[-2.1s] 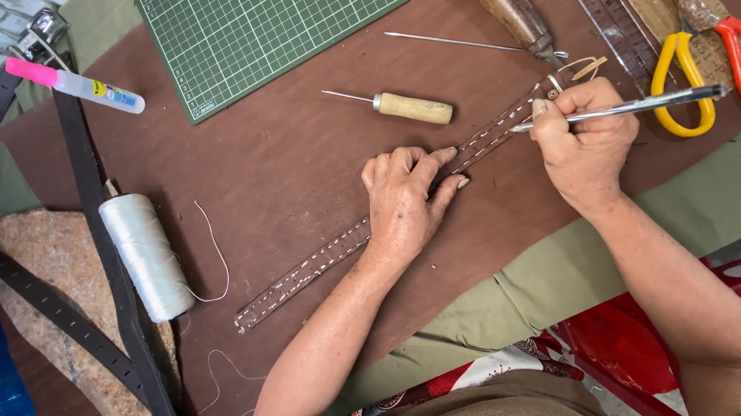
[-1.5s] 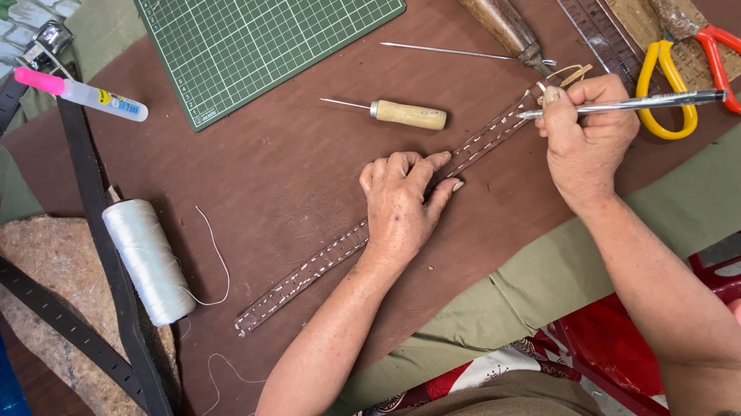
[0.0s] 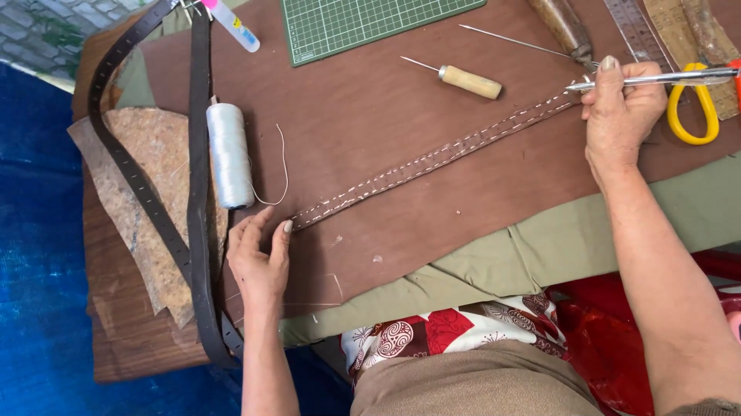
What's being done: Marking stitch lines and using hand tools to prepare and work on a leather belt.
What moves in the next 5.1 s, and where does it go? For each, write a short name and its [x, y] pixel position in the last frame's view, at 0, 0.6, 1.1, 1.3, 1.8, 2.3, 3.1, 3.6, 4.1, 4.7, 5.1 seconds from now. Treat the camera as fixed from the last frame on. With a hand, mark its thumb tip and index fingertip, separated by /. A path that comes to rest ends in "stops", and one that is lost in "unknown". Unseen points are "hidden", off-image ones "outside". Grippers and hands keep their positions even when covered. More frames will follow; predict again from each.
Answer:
brown leather belt with white stitching: [446, 155] [438, 157] [433, 158] [432, 156] [433, 155] [428, 157] [429, 156] [438, 149] [441, 148] [418, 156] [387, 175]
silver marking pen: [654, 80] [653, 79] [651, 84] [650, 82] [640, 89] [627, 88] [635, 86] [625, 92] [605, 94] [645, 87] [622, 95]
left hand: [285, 224]/[269, 208] [297, 231]/[280, 215] [297, 230]/[279, 215] [299, 230]/[280, 215] [299, 229]/[279, 213] [297, 230]/[280, 215] [311, 227]/[283, 210] [328, 217]/[316, 191] [323, 214]/[321, 188] [303, 234]/[299, 209] [278, 255]/[270, 227]
right hand: [610, 59]/[614, 79] [608, 59]/[614, 79] [613, 62]/[617, 80] [613, 64]/[619, 80] [610, 66]/[620, 84] [617, 68]/[608, 88] [613, 64]/[612, 84] [620, 70]/[605, 82] [620, 75]/[604, 92] [614, 66]/[620, 83] [593, 74]/[597, 94]

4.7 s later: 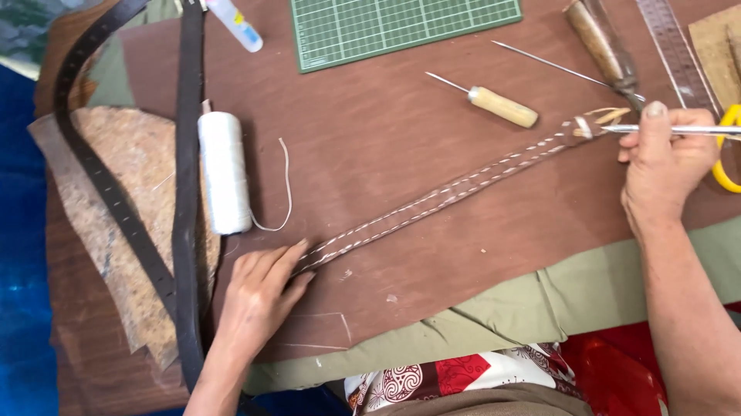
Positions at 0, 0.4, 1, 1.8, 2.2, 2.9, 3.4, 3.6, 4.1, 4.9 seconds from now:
brown leather belt with white stitching: [446, 195] [407, 212] [407, 213] [413, 209] stops
silver marking pen: [689, 129] [670, 139] [552, 149] [548, 164] stops
left hand: [307, 271]/[305, 244] [276, 292]/[269, 262] [459, 195]/[448, 171] [461, 187]/[452, 167] stops
right hand: [656, 103]/[660, 122] [639, 114]/[640, 134] [492, 149]/[508, 162] [490, 162]/[505, 177] stops

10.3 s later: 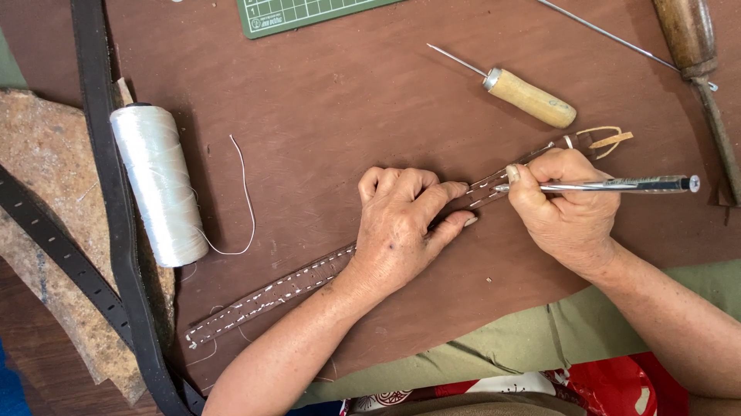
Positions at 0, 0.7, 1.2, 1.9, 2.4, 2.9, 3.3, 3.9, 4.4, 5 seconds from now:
brown leather belt with white stitching: [410, 228] [410, 228] [396, 240] stops
silver marking pen: [596, 186] [655, 180] [729, 178] [566, 185] [559, 187] [554, 188] [565, 187] [600, 177] [582, 182] [631, 181]
left hand: [471, 214]/[463, 189] [472, 214]/[463, 187] [435, 193]/[446, 187] [444, 199]/[450, 173] [444, 201]/[451, 177] [443, 200]/[450, 176] [443, 200]/[450, 176] [468, 219]/[462, 191] stops
right hand: [516, 164]/[535, 188] [579, 142]/[576, 181] [636, 131]/[646, 157] [496, 170]/[512, 189] [492, 171]/[506, 189] [487, 172]/[503, 189] [496, 169]/[507, 188] [524, 159]/[537, 179] [512, 162]/[528, 180] [545, 155]/[556, 182]

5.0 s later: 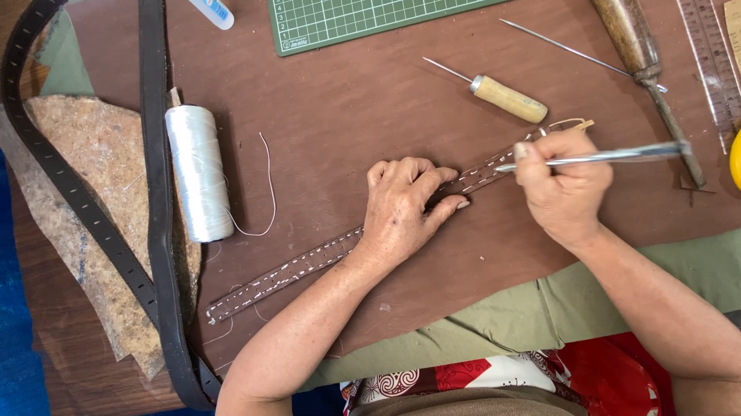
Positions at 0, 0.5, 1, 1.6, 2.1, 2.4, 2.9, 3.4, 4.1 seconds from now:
brown leather belt with white stitching: [401, 217] [401, 218] [402, 216] [387, 225] [387, 225] [387, 225] [387, 225] [387, 225] [393, 219]
silver marking pen: [593, 158] [674, 102] [685, 91] [682, 91] [683, 86] [704, 70] [600, 23] hidden hidden
left hand: [464, 198]/[453, 173] [462, 198]/[451, 174] [465, 198]/[452, 173] [465, 253]/[484, 252] [445, 396]/[451, 392] outside outside [334, 323]/[329, 311] [292, 287]/[280, 263]
right hand: [522, 142]/[533, 165] [647, 69]/[649, 95] [631, 67]/[632, 92] [638, 67]/[641, 91] [650, 64]/[656, 83] [684, 41]/[684, 65] [575, 52]/[608, 54] unknown

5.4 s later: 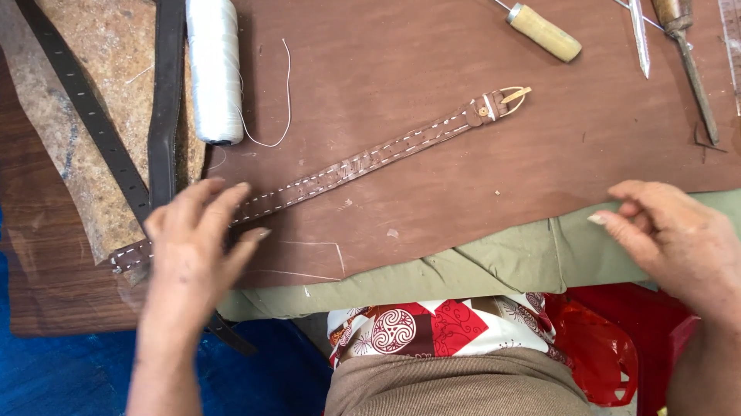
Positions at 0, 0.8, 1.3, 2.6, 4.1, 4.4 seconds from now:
awl with light wooden handle: [533, 25] [533, 25] [533, 25] [533, 25] [579, 36] [478, 68]
left hand: [262, 239]/[245, 187] [419, 275]/[421, 265] [431, 255]/[424, 245] [414, 272]/[411, 265] [421, 154]/[412, 128] [418, 155]/[409, 130]
right hand: [599, 221]/[612, 192] [650, 24]/[659, 22] [684, 32]/[692, 15] [653, 6]/outside [587, 50]/[590, 38] [473, 93]/[486, 70]

